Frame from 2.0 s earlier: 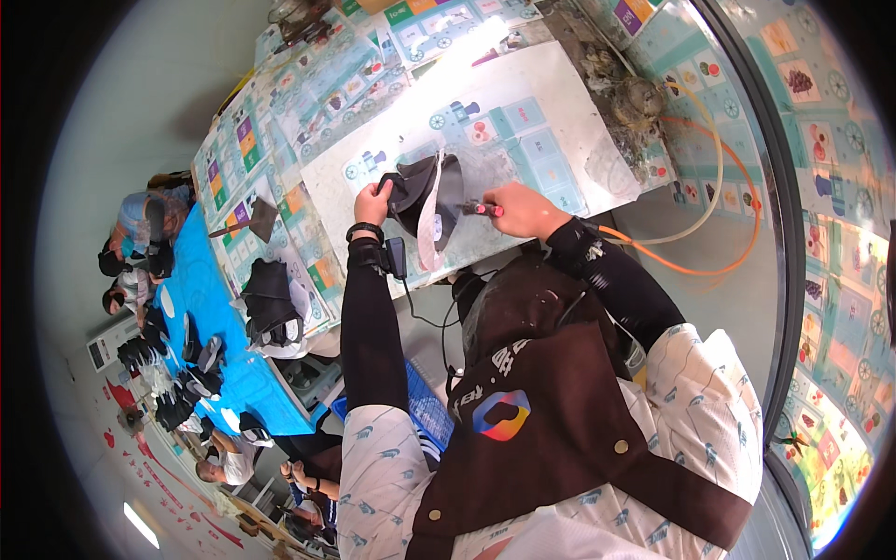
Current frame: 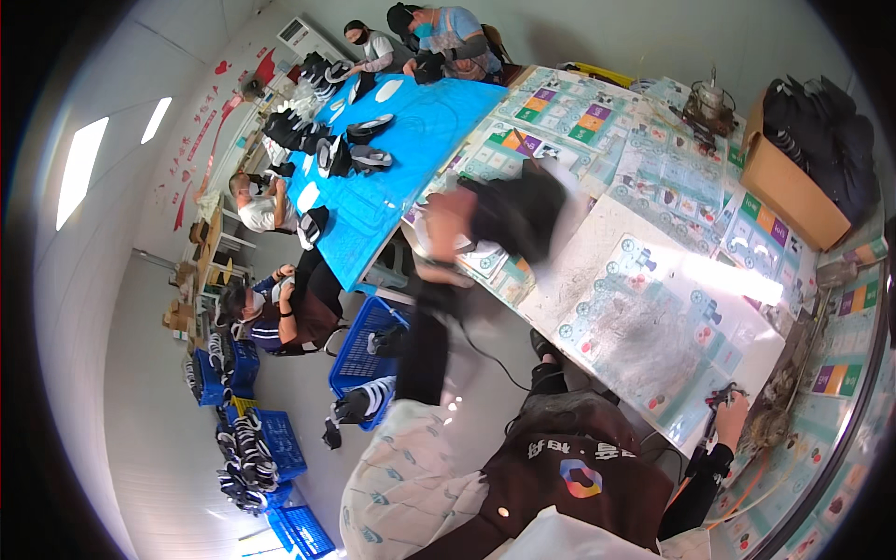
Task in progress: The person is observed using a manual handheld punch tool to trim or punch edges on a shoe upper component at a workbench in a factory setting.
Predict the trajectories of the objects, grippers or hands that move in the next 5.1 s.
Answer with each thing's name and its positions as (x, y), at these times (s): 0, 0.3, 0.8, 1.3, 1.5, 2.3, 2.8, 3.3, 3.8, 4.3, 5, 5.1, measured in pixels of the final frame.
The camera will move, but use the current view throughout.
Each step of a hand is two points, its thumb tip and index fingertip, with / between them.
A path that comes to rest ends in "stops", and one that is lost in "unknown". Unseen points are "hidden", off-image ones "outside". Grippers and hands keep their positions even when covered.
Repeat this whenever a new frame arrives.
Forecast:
black and grey shoe upper: (521, 210) (455, 172) (359, 126) stops
black and grey shoe upper: (485, 202) (485, 202) (484, 200) (553, 213) (621, 275) (623, 351) (636, 345) (626, 376) (640, 319) (613, 315) (633, 295) (639, 300)
left hand: (461, 206)/(455, 200) (384, 178)/(364, 178) (491, 201)/(478, 204) (545, 243)/(549, 250) (598, 282)/(606, 293) (593, 332)/(587, 328) (604, 328)/(599, 323) (615, 338)/(619, 338) (593, 316)/(578, 274) (578, 291)/(570, 282) (624, 283)/(624, 279) (623, 278)/(622, 272)
right hand: (724, 399)/(734, 387) (721, 380)/(727, 368) (690, 366)/(696, 354) (637, 324)/(654, 277) (657, 301)/(663, 264) (660, 315)/(658, 291) (696, 310)/(692, 305) (666, 340)/(664, 335) (709, 305)/(709, 281) (660, 336)/(669, 321) (708, 385)/(726, 382) (718, 384)/(725, 384)

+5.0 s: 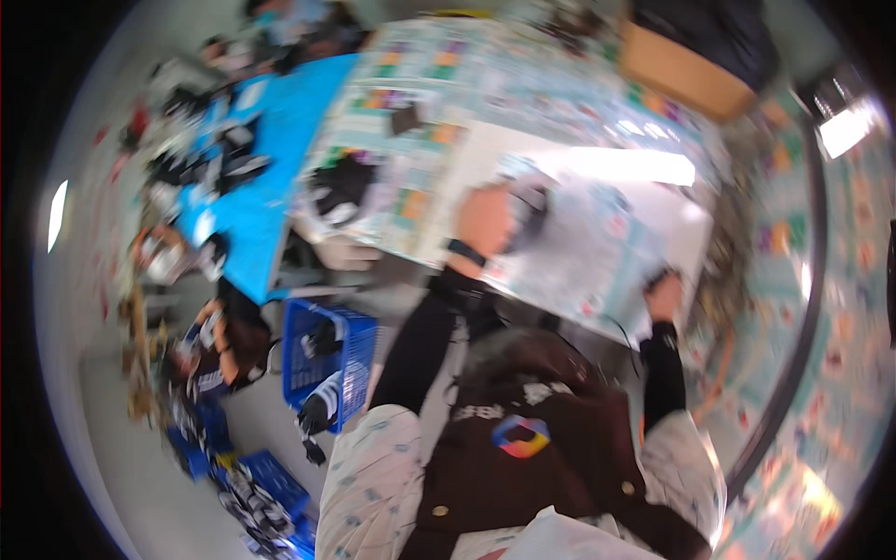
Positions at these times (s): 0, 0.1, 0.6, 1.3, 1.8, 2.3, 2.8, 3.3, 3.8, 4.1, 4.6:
handheld spray gun with red grip and hoses: (658, 281) (660, 277) (619, 274) (582, 276) (576, 276) (584, 274) (579, 283) (563, 277) (683, 271) (678, 287) (678, 287)
black and grey shoe upper: (521, 207) (528, 211) (558, 231) (555, 233) (549, 236) (554, 232) (561, 234) (529, 229) (299, 187) hidden hidden
left hand: (509, 199)/(508, 195) (507, 195)/(505, 188) (552, 216)/(548, 206) (547, 212)/(543, 199) (534, 218)/(531, 204) (541, 211)/(538, 199) (549, 214)/(543, 203) (514, 217)/(509, 213) (286, 259)/(282, 248) (364, 279)/(365, 275) (496, 345)/(496, 343)
right hand: (645, 282)/(663, 274) (656, 278)/(663, 276) (614, 292)/(611, 273) (587, 279)/(585, 274) (582, 283)/(578, 275) (589, 283)/(587, 277) (585, 290)/(585, 283) (577, 291)/(569, 274) (659, 279)/(663, 260) (616, 285)/(612, 269) (533, 361)/(527, 355)

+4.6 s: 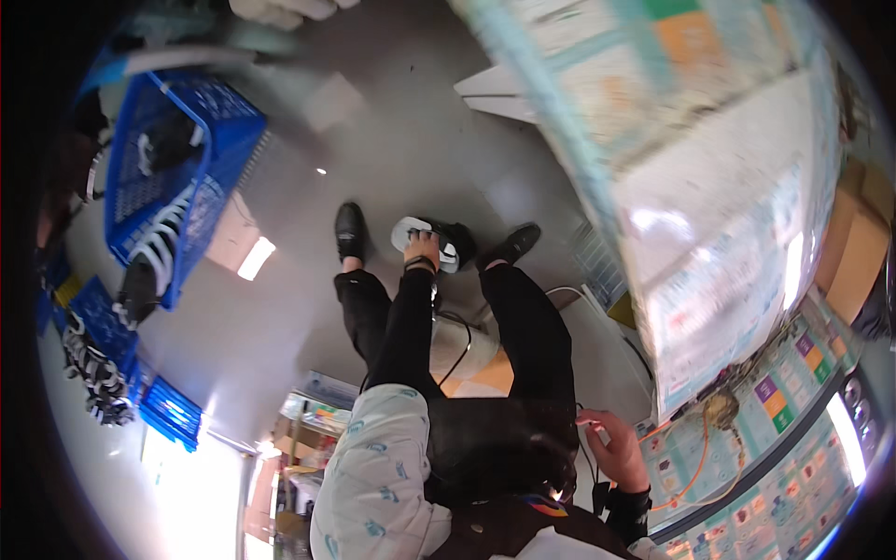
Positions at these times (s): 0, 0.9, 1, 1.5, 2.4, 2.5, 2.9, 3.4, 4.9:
black and grey shoe upper: (433, 242) (551, 486) hidden hidden hidden hidden hidden hidden hidden
left hand: (434, 242)/(432, 235) (394, 392)/(403, 351) outside unknown
right hand: (592, 427)/(586, 411) (687, 487)/(639, 474) outside unknown

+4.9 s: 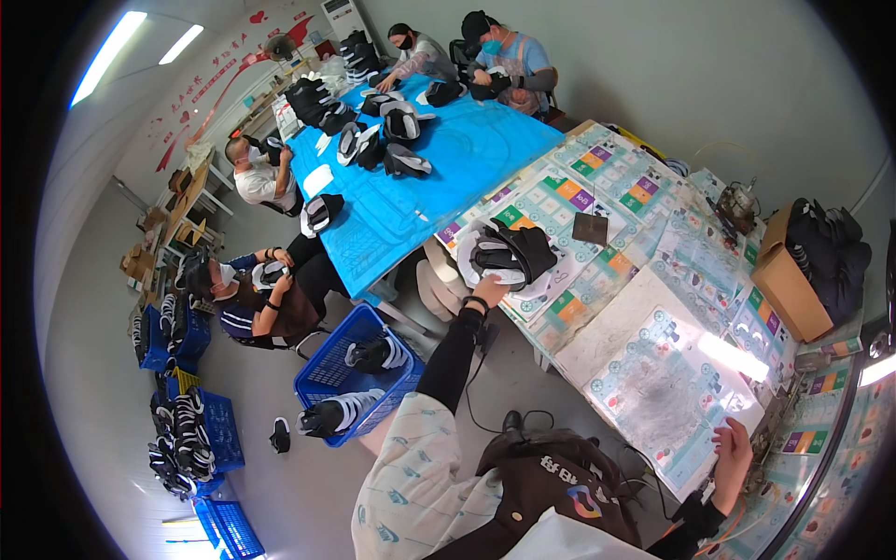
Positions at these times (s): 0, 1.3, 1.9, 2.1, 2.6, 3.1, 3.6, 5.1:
black and grey shoe upper: (510, 253) (541, 246) (613, 398) (620, 376) (546, 281) stops
black and grey shoe upper: (512, 273) (537, 264) (665, 387) (667, 370) (694, 322) (678, 359) (655, 424) (674, 384)
left hand: (509, 283)/(500, 275) (513, 229)/(512, 223) (621, 359)/(621, 349) (630, 358)/(638, 340) (556, 265)/(569, 247) (639, 366)/(636, 350) (662, 399)/(673, 377) (645, 372)/(640, 351)
right hand: (723, 428)/(723, 418) (681, 446)/(682, 438) (673, 376)/(700, 335) (656, 374)/(686, 351) (716, 374)/(722, 367) (710, 401)/(702, 382) (677, 395)/(679, 372) (686, 412)/(695, 399)

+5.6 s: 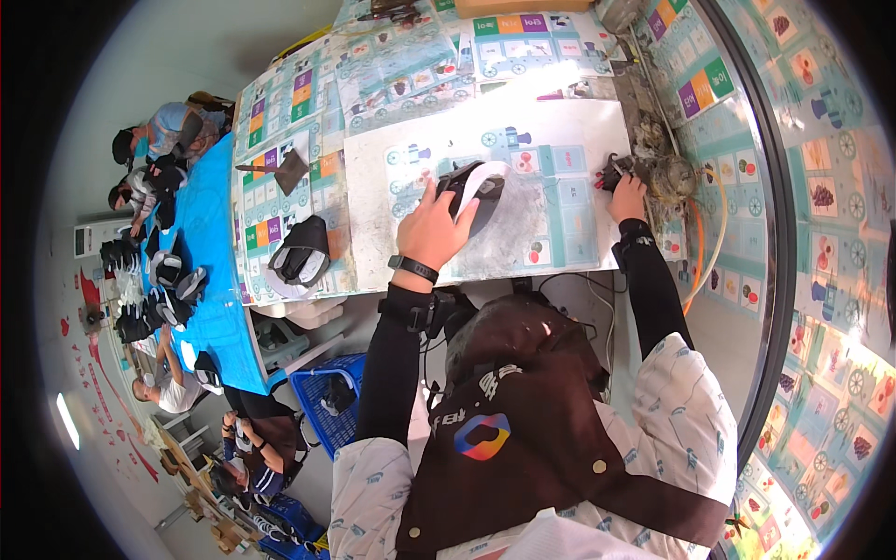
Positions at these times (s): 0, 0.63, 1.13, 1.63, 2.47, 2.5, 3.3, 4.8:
handheld spray gun with red grip and hoses: (615, 175) (514, 229) (514, 230) (511, 243) (520, 233) (518, 234) (598, 178) (595, 196)
black and grey shoe upper: (298, 255) (298, 255) (298, 255) (298, 255) (298, 255) (298, 255) (298, 255) (458, 259)
left hand: (466, 201)/(452, 190) (463, 195)/(452, 179) (463, 207)/(449, 188) (452, 220)/(439, 200) (472, 191)/(461, 176) (470, 192)/(460, 177) (177, 345)/(173, 353) (410, 254)/(410, 250)
right hand: (617, 188)/(626, 174) (524, 232)/(518, 224) (522, 234)/(519, 230) (523, 246)/(514, 235) (534, 239)/(530, 231) (530, 240)/(526, 232) (598, 175)/(598, 159) (450, 236)/(451, 234)

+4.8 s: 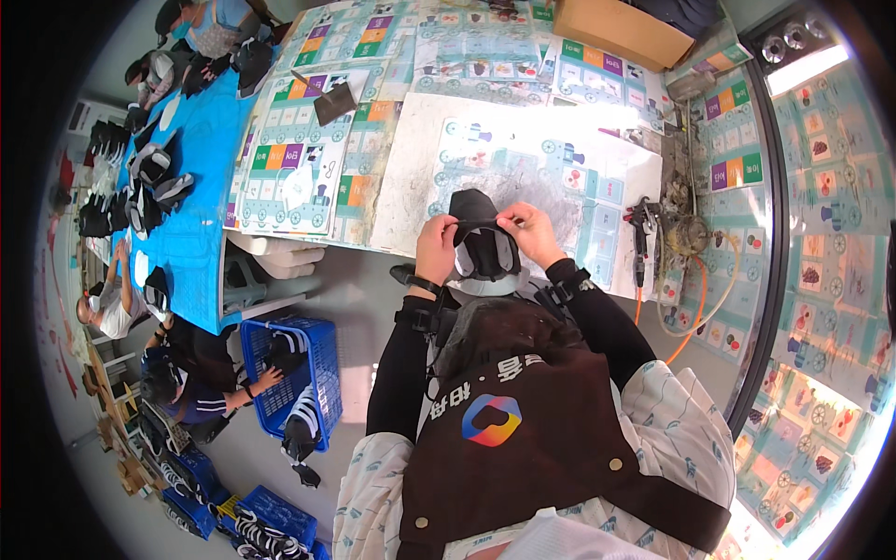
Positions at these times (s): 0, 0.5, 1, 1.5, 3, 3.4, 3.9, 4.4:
handheld spray gun with red grip and hoses: (640, 227) (640, 227) (644, 211) (638, 212) (539, 233) (536, 230) (545, 228) (535, 237)
black and grey shoe upper: (482, 245) (481, 235) (472, 196) (481, 196) (478, 199) (486, 191) (486, 196) (446, 205)
left hand: (452, 221)/(452, 217) (450, 192)/(438, 163) (463, 193)/(460, 186) (484, 179)/(484, 163) (471, 196)/(474, 174) (484, 183)/(485, 166) (485, 189)/(481, 173) (435, 198)/(422, 197)
right hand: (499, 217)/(499, 215) (522, 195)/(505, 170) (606, 221)/(620, 208) (632, 223)/(636, 218) (539, 240)/(532, 234) (541, 233)/(538, 228) (543, 238)/(539, 230) (546, 245)/(537, 228)

